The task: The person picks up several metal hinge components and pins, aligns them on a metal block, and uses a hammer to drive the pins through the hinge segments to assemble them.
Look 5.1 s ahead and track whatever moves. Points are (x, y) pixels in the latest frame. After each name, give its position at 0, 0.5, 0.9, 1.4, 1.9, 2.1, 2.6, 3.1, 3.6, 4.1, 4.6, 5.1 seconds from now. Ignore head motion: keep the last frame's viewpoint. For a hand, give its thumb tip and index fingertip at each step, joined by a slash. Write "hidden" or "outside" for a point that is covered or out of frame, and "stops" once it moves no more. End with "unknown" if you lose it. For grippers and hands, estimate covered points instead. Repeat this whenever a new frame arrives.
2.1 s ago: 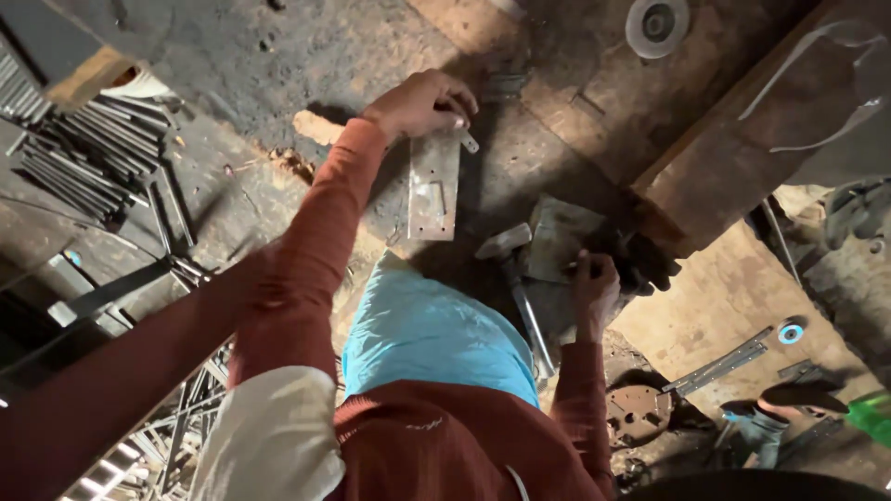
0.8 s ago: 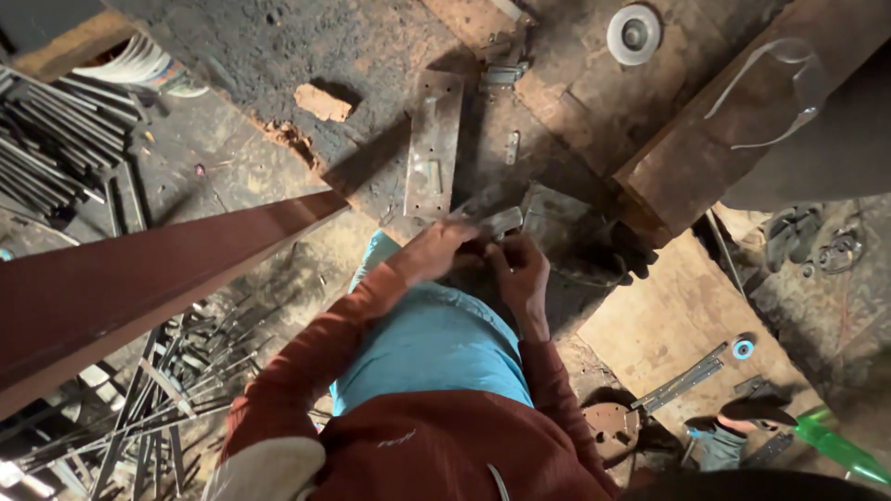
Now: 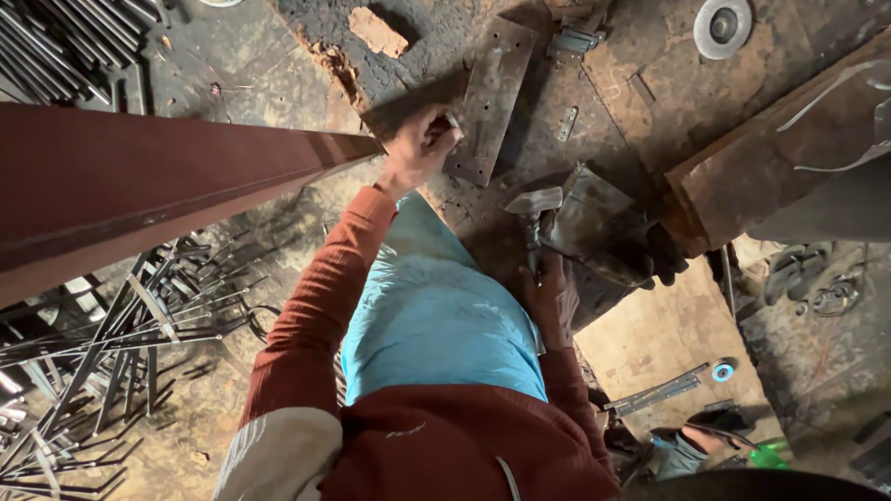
hammer with metal handle: (535, 234) (535, 234) (535, 231) (535, 231) (535, 231) (536, 231) (536, 232) (535, 230) (550, 232) (522, 198) (651, 276) (561, 228)
small metal hinge segment: (454, 125) (469, 128) (476, 135) (478, 133) (477, 132) (478, 131) (479, 131) (481, 132) (486, 141) (489, 142) (490, 145) (460, 126)
left hand: (457, 134)/(456, 118) (471, 135)/(469, 124) (476, 138)/(478, 127) (477, 137)/(477, 124) (477, 137)/(475, 122) (478, 137)/(475, 122) (479, 137)/(476, 125) (482, 141)/(481, 121) (484, 148)/(482, 138) (487, 150)/(489, 136) (489, 151)/(490, 139) (462, 133)/(457, 128)
right hand: (522, 268)/(542, 261) (522, 267)/(543, 258) (524, 265)/(544, 256) (523, 263)/(544, 255) (523, 264)/(545, 254) (524, 263)/(545, 253) (524, 263)/(544, 254) (523, 262)/(544, 256) (538, 254)/(548, 259) (519, 228)/(532, 233) (555, 257)/(556, 248) (565, 248)/(559, 264)

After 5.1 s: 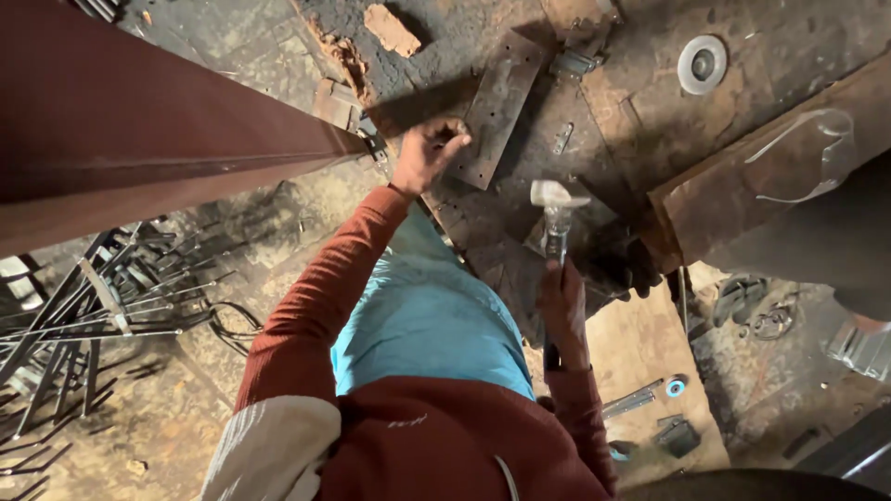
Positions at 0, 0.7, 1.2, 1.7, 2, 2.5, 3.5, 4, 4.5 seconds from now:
hammer with metal handle: (555, 239) (541, 269) (541, 269) (541, 270) (539, 268) (548, 233) (549, 215) (540, 265) (537, 260)
small metal hinge segment: (464, 135) (481, 134) (477, 135) (483, 137) (486, 137) (491, 153) (486, 150) (482, 123) (484, 125)
left hand: (466, 141)/(462, 136) (479, 143)/(479, 133) (478, 139)/(476, 128) (483, 143)/(482, 133) (484, 145)/(486, 133) (489, 158)/(491, 148) (485, 152)/(485, 141) (483, 133)/(480, 126) (483, 136)/(484, 125)
right hand: (552, 261)/(544, 275) (523, 292)/(528, 309) (522, 292)/(529, 306) (521, 291)/(529, 307) (521, 291)/(529, 306) (542, 261)/(531, 273) (543, 241)/(546, 247) (534, 286)/(531, 307) (532, 280)/(527, 295)

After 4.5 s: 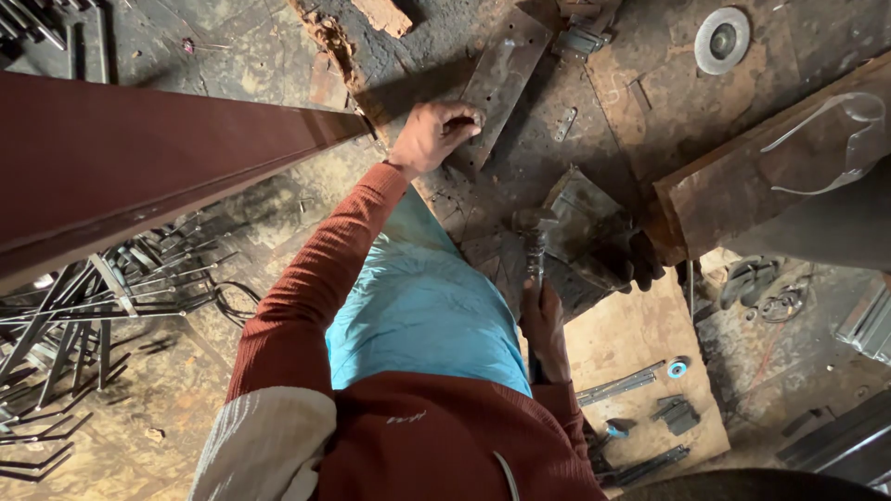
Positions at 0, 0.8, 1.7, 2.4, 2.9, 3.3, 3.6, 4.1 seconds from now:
hammer with metal handle: (535, 259) (519, 188) (561, 230) (538, 262) (538, 259) (548, 214) (523, 164) (530, 174)
small metal hinge segment: (476, 120) (478, 135) (472, 107) (473, 99) (478, 101) (484, 111) stops
left hand: (476, 132)/(476, 120) (481, 142)/(481, 127) (479, 119)/(472, 107) (478, 107)/(469, 91) (483, 110)/(477, 101) (484, 118)/(483, 104) (487, 121)/(486, 109) (489, 124)/(490, 111)
right hand: (529, 280)/(525, 295) (512, 227)/(522, 219) (555, 255)/(547, 273) (531, 281)/(530, 302) (530, 280)/(531, 301) (542, 244)/(533, 260) (525, 196)/(525, 200) (523, 214)/(538, 196)

